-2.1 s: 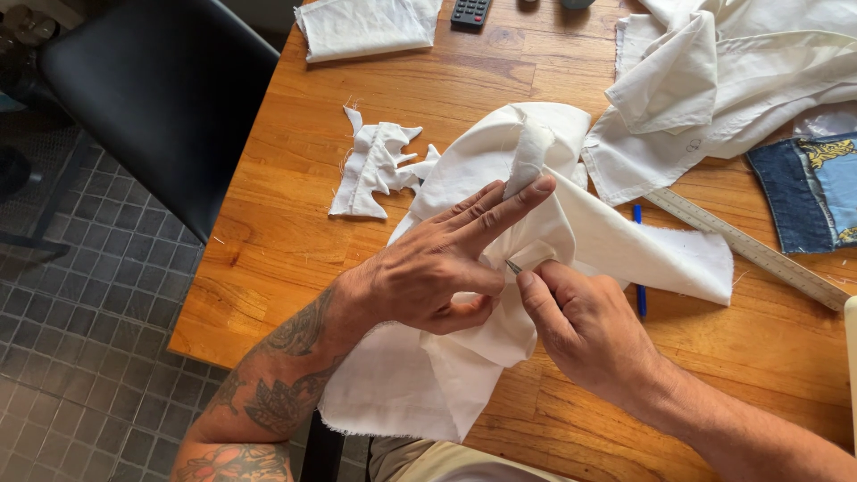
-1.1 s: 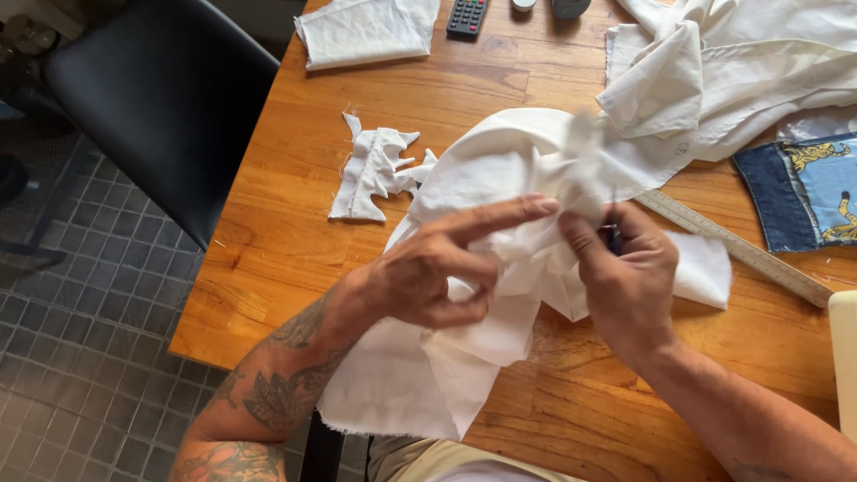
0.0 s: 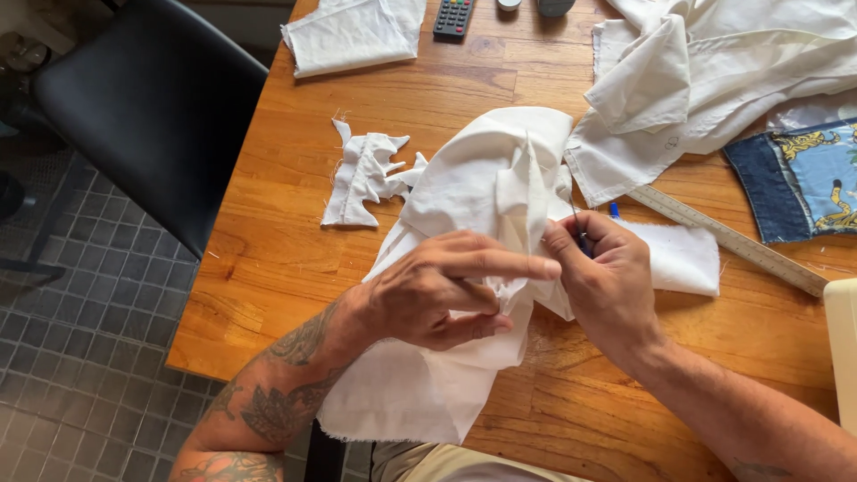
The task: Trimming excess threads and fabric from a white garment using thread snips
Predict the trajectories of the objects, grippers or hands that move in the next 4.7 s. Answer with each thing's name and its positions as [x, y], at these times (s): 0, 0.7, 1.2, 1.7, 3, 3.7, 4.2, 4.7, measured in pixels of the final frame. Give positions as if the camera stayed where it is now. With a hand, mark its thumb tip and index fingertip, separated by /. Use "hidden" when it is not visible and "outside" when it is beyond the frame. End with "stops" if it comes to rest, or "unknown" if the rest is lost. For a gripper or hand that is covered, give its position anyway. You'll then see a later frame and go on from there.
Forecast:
white garment: [455, 268] [447, 282] [450, 284] [452, 278] stops
thread snips: [583, 241] [521, 279] stops
left hand: [515, 320]/[477, 320] [491, 281]/[466, 286] [491, 279]/[477, 284] [490, 280]/[477, 284] [486, 290]/[467, 292] stops
right hand: [551, 220]/[552, 238] [521, 269]/[519, 320] [517, 273]/[533, 323] [516, 274]/[532, 321] [513, 275]/[541, 324] stops

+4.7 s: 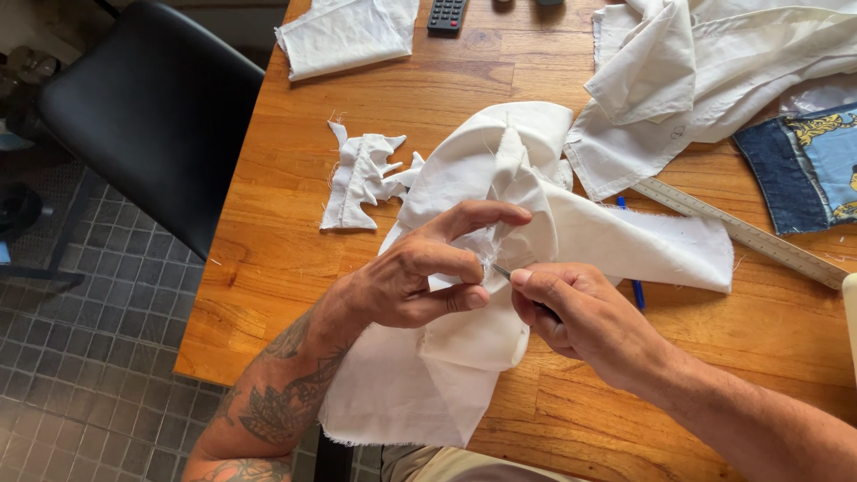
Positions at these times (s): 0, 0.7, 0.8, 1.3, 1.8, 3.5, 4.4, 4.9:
white garment: [450, 284] [450, 282] [449, 282] [450, 290] [455, 293] [430, 303] [449, 298] [450, 258]
thread snips: [514, 280] [513, 273] [528, 262] [560, 253] [618, 212] [815, 15] [647, 230] [577, 319]
white fabric panel: [611, 236] [612, 234] [612, 233] [615, 233] [589, 202] [689, 87] [618, 219] [608, 212]
left hand: [483, 300]/[462, 300] [482, 305]/[471, 308] [477, 305]/[463, 305] [494, 327]/[462, 325] [487, 258]/[465, 271] [544, 238]/[530, 200] [538, 293]/[566, 246] [537, 287]/[549, 241]
right hand: [514, 275]/[539, 321] [513, 272]/[542, 321] [531, 261]/[550, 313] [505, 258]/[526, 281] [575, 219]/[584, 238] [817, 53]/outside [627, 257]/[606, 271] [556, 331]/[556, 327]

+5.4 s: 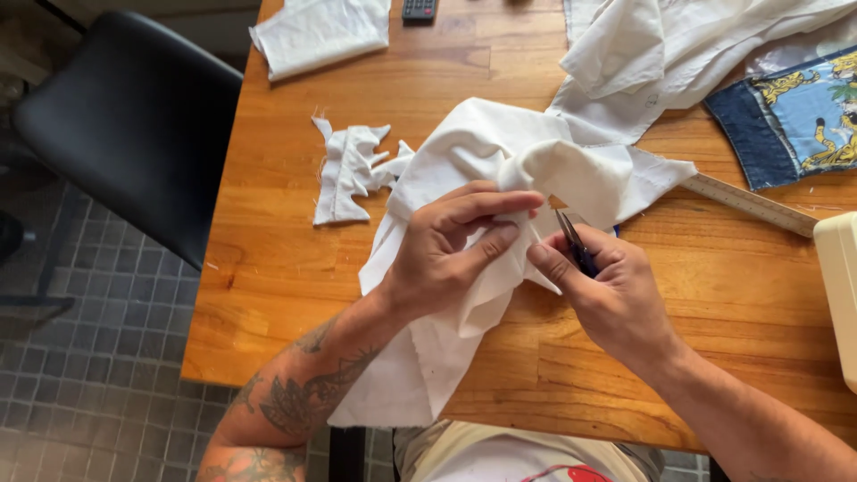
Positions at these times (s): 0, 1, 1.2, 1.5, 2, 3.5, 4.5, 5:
white garment: [449, 241] [458, 227] [458, 217] [460, 214] [455, 216] [456, 224] stops
thread snips: [576, 244] [550, 262] [546, 279] [546, 289] [541, 295] [546, 302] [548, 293] [540, 288]
left hand: [518, 232]/[533, 197] [518, 267]/[531, 224] [516, 286]/[542, 246] [514, 297]/[547, 261] [510, 304]/[545, 269] [514, 289]/[545, 253] [524, 285]/[536, 231] [522, 286]/[538, 231]
right hand: [534, 254]/[540, 264] [565, 269]/[559, 297] [561, 282]/[561, 315] [559, 290]/[570, 327] [549, 301]/[573, 331] [536, 309]/[566, 324] [539, 300]/[563, 307] [533, 296]/[560, 310]

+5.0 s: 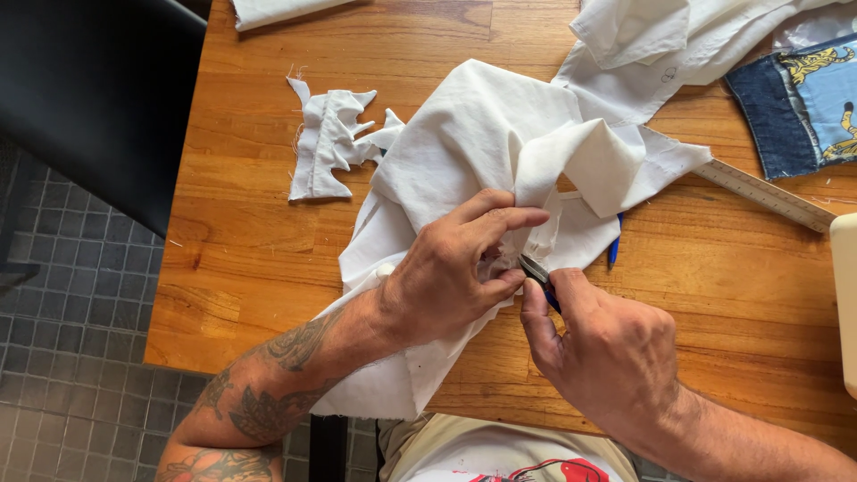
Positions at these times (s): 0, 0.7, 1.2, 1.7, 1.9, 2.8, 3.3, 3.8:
white garment: [449, 208] [454, 221] [462, 240] [462, 226] [466, 224] [455, 210] stops
thread snips: [540, 278] [584, 248] [582, 246] [578, 249] [574, 263] [573, 293] [573, 293] [597, 290]
left hand: [520, 275]/[542, 217] [540, 264]/[551, 194] [518, 219]/[522, 204] [536, 258]/[536, 183] [534, 261]/[535, 184] [519, 282]/[553, 222] stops
right hand: [531, 287]/[559, 302] [543, 259]/[546, 244] [550, 253]/[554, 257] [554, 257]/[562, 269] [551, 268]/[548, 274] [549, 296]/[566, 318] [547, 294]/[563, 320] [553, 284]/[574, 318]

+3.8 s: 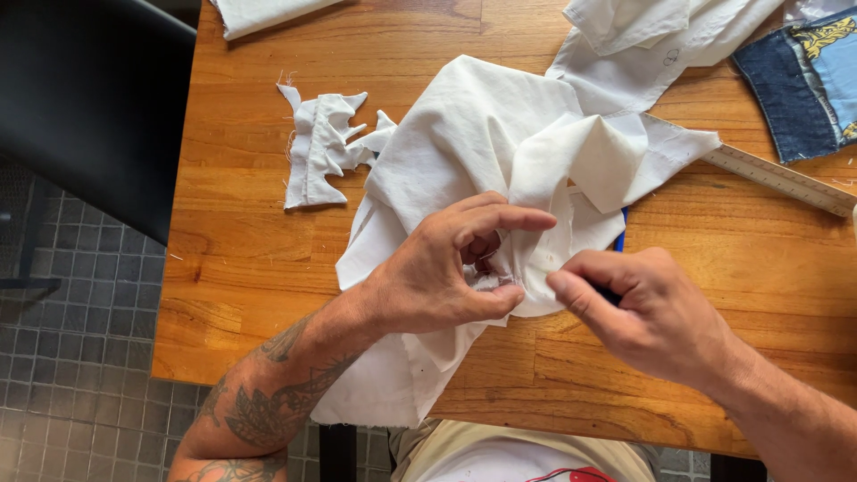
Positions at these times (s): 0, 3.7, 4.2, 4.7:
white garment: [449, 214] [445, 237] stops
white fabric panel: [600, 158] outside outside outside
left hand: [516, 287]/[553, 224] outside outside outside
right hand: [554, 284]/[577, 318] outside unknown

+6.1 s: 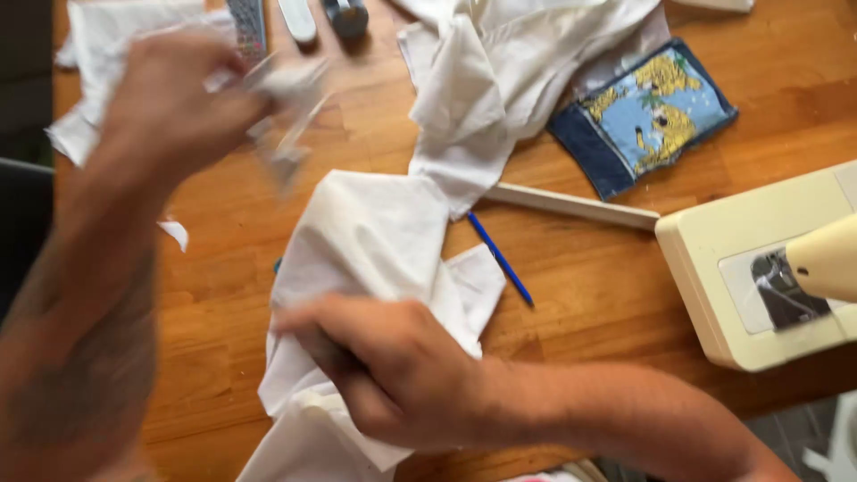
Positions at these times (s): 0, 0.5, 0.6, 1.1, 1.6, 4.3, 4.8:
white garment: [368, 281] [368, 281] [368, 281] [368, 281] [368, 281] [331, 291] [319, 391]
thread snips: [328, 351] [517, 337] [518, 338] [497, 342] [510, 310] hidden [553, 325]
jagged white fabric scrap: [288, 107] outside outside outside hidden hidden hidden
crumpled white shirt: [516, 60] [516, 60] [516, 60] [586, 32] [561, 47] stops
left hand: [281, 96]/[266, 102] [613, 51]/[563, 7] [609, 63]/[561, 14] [560, 24]/[549, 28] [478, 88]/[459, 64] outside [271, 414]/[185, 332]
right hand: [358, 362]/[285, 329] [503, 335]/[478, 324] [505, 335]/[479, 322] [488, 337]/[460, 323] [493, 302]/[476, 284] [701, 232]/[667, 232] [533, 329]/[534, 309]

